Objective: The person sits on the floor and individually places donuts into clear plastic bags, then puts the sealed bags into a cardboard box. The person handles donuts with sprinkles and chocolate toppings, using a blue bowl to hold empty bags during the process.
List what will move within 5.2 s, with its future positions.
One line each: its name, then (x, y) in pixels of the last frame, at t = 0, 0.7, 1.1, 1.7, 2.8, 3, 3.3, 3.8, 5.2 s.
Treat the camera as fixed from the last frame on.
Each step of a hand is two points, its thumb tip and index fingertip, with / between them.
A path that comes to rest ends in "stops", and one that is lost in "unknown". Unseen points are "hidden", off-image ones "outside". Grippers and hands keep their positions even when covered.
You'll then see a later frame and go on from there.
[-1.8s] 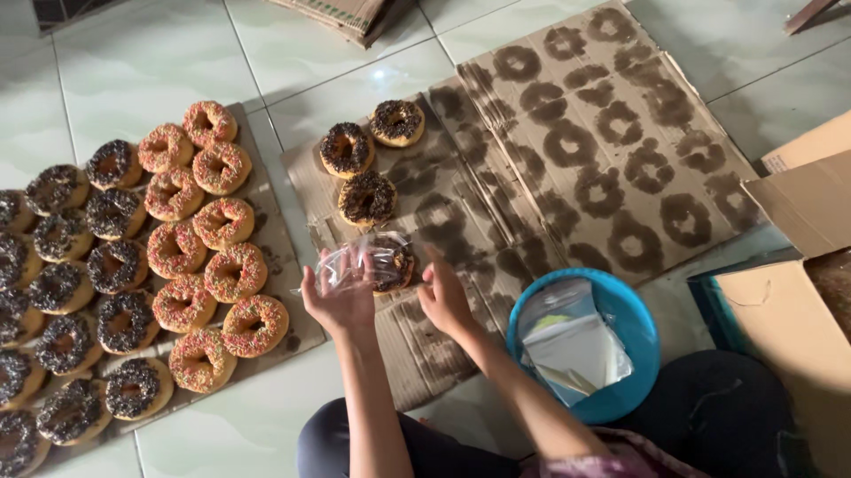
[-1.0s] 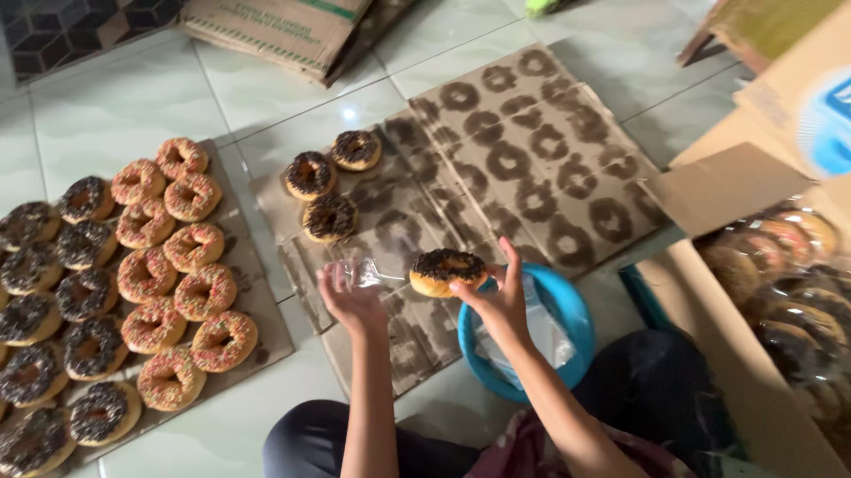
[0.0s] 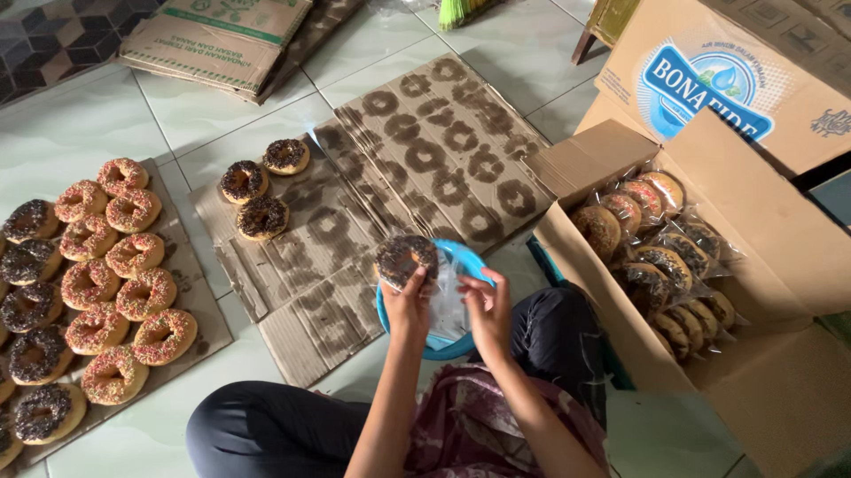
chocolate sprinkle donut: (406, 260) (417, 271) (425, 268) (425, 250) (427, 252) (442, 270) (467, 286) (462, 277) (462, 260)
clear plastic bag: (414, 268) (417, 277) (424, 275) (427, 256) (427, 252) (442, 268) (463, 277) (463, 271) (469, 259)
left hand: (424, 269)/(404, 254) (371, 264)/(415, 248) (377, 257)/(426, 246) (380, 242)/(422, 232) (387, 248)/(425, 241) (419, 261)/(432, 268) (427, 261)/(439, 258) (422, 249)/(421, 254) (410, 239)/(434, 232)
right hand: (466, 290)/(478, 267) (439, 312)/(443, 308) (429, 324)/(434, 317) (438, 307)/(439, 298) (454, 274)/(456, 262) (461, 264)/(464, 262) (487, 254)/(485, 256) (496, 262)/(489, 252) (497, 273)/(479, 260)

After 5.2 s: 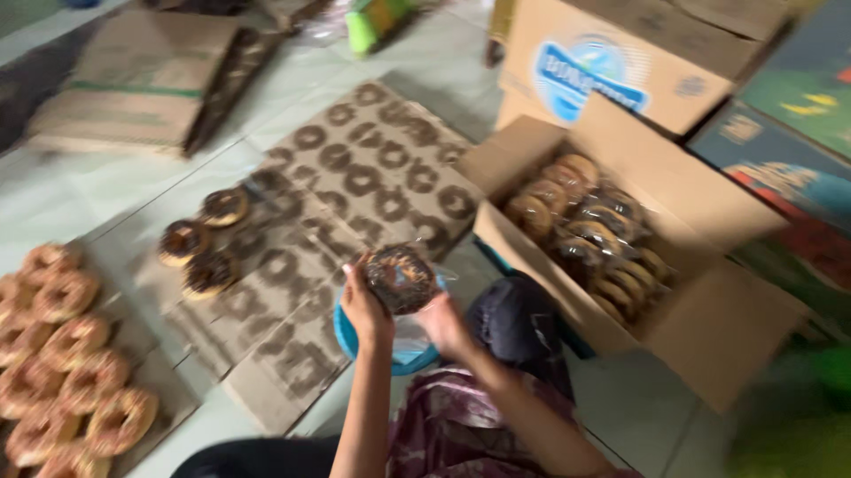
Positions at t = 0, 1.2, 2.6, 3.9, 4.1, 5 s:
chocolate sprinkle donut: (399, 278) (649, 241) (661, 261) stops
clear plastic bag: (403, 276) (649, 241) (661, 261) stops
clear plastic bag: hidden (371, 303) (393, 305) (379, 336) (375, 322) (364, 321)
left hand: (345, 269)/(368, 256) (398, 324)/(389, 318) (384, 292)/(377, 297) (388, 315)/(359, 321) (408, 298)/(381, 291) (347, 303)/(362, 290)
right hand: (438, 282)/(421, 273) (671, 238)/(663, 219) (402, 311)/(396, 309) (403, 305)/(352, 318) (401, 301)/(357, 302) (384, 345)/(368, 321)

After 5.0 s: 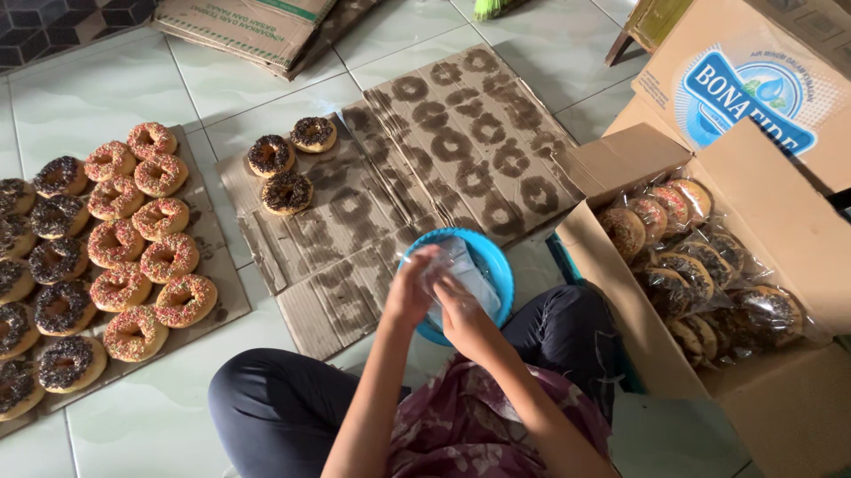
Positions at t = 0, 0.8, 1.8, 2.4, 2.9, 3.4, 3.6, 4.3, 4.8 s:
chocolate sprinkle donut: (286, 193) (286, 193) (300, 179) (399, 233) (460, 253) (455, 257) (464, 252) (460, 233) (435, 234)
clear plastic bag: (428, 276) (384, 278) (275, 243) (335, 218) (435, 245) (455, 257) (464, 261) (461, 241) (437, 241)
left hand: (417, 255)/(433, 247) (366, 252)/(374, 254) (228, 230)/(251, 228) (293, 215)/(308, 213) (421, 238)/(422, 223) (445, 261)/(448, 240) (466, 269)/(469, 250) (459, 254)/(443, 248) (383, 226)/(435, 216)
right hand: (441, 305)/(433, 277) (408, 317)/(405, 283) (284, 199)/(326, 162) (395, 258)/(437, 196) (446, 280)/(499, 231) (452, 292)/(494, 244) (460, 286)/(499, 239) (489, 257)/(487, 255) (458, 290)/(459, 284)

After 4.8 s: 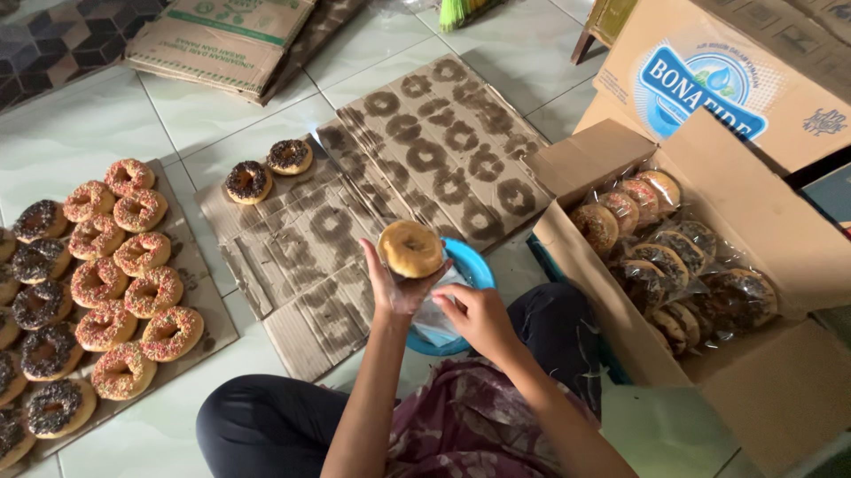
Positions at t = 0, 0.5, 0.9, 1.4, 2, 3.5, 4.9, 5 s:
chocolate sprinkle donut: (411, 248) (418, 270) (390, 268) (420, 272) (455, 299) (449, 268) (513, 280) (522, 286)
clear plastic bag: (414, 255) (416, 273) (391, 270) (420, 274) (452, 290) (452, 268) (513, 276) (524, 283)
left hand: (358, 245)/(410, 230) (377, 254)/(414, 244) (344, 262)/(397, 246) (397, 266)/(433, 277) (420, 265)/(421, 265) (429, 253)/(432, 244) (484, 239)/(472, 221) (494, 237)/(481, 209)
right hand: (437, 302)/(437, 296) (416, 334)/(422, 332) (462, 314)/(459, 292) (445, 281)/(450, 277) (484, 265)/(474, 262) (517, 262)/(483, 252) (500, 279)/(506, 256) (510, 286)/(517, 264)

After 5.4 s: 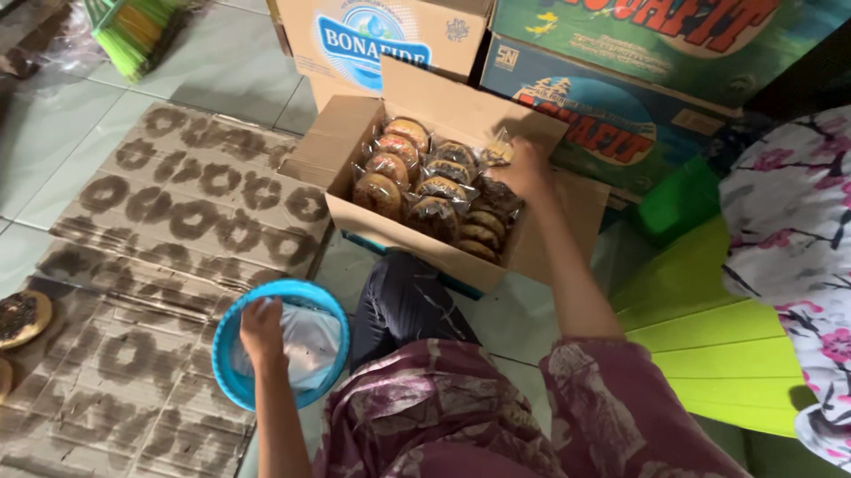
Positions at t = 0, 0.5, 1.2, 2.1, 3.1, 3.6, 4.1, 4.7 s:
chocolate sprinkle donut: (500, 154) (507, 176) (497, 186) stops
clear plastic bag: (500, 151) (507, 176) (497, 186) stops
clear plastic bag: hidden (262, 330) (263, 315) (259, 329) (289, 358) (270, 344) (255, 353) (181, 377)
left hand: (278, 301)/(265, 297) (296, 346)/(285, 343) (250, 333)/(253, 327) (202, 360)/(244, 338) (240, 328)/(243, 333) (298, 328)/(296, 327) (204, 356)/(226, 324) (153, 375)/(164, 359)
right hand: (487, 178)/(501, 156) (492, 201)/(493, 191) (384, 217)/(374, 211) (283, 312)/(283, 308) (273, 352)/(271, 340) (300, 370)/(277, 355) (257, 405)/(219, 352) (217, 426)/(200, 387)

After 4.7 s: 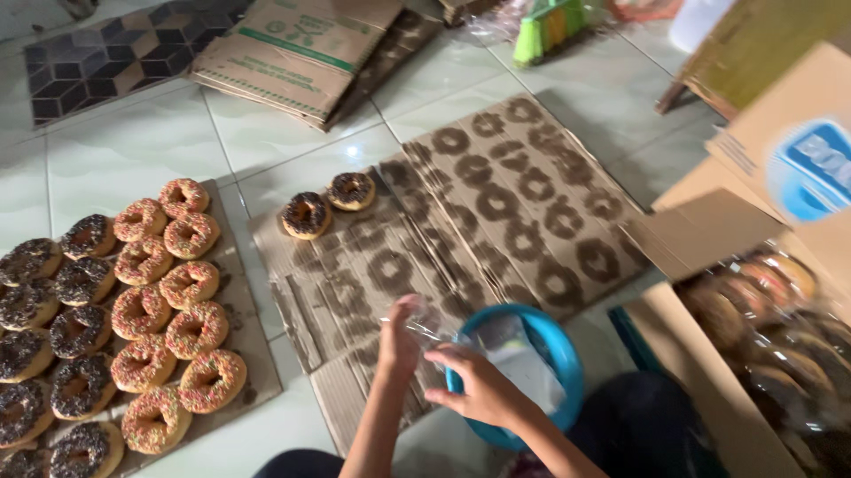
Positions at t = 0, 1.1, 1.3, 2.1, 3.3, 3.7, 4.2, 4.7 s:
chocolate sprinkle donut: (306, 215) (393, 227) (462, 275) (554, 338) (509, 334) (534, 340) (508, 353) (510, 348)
clear plastic bag: (423, 327) (338, 285) (366, 281) (498, 306) (501, 325) (509, 322) (494, 334) (497, 335)
left hand: (403, 305)/(413, 298) (300, 281)/(326, 274) (325, 273)/(349, 270) (471, 303)/(462, 258) (502, 334)/(493, 303) (461, 320)/(472, 310) (444, 314)/(494, 299) (452, 310)/(492, 301)
right hand: (432, 394)/(436, 351) (412, 245)/(430, 221) (492, 291)/(511, 255) (568, 352)/(601, 308) (550, 332)/(541, 327) (532, 359)/(537, 351) (522, 381)/(513, 372) (504, 397)/(506, 389)

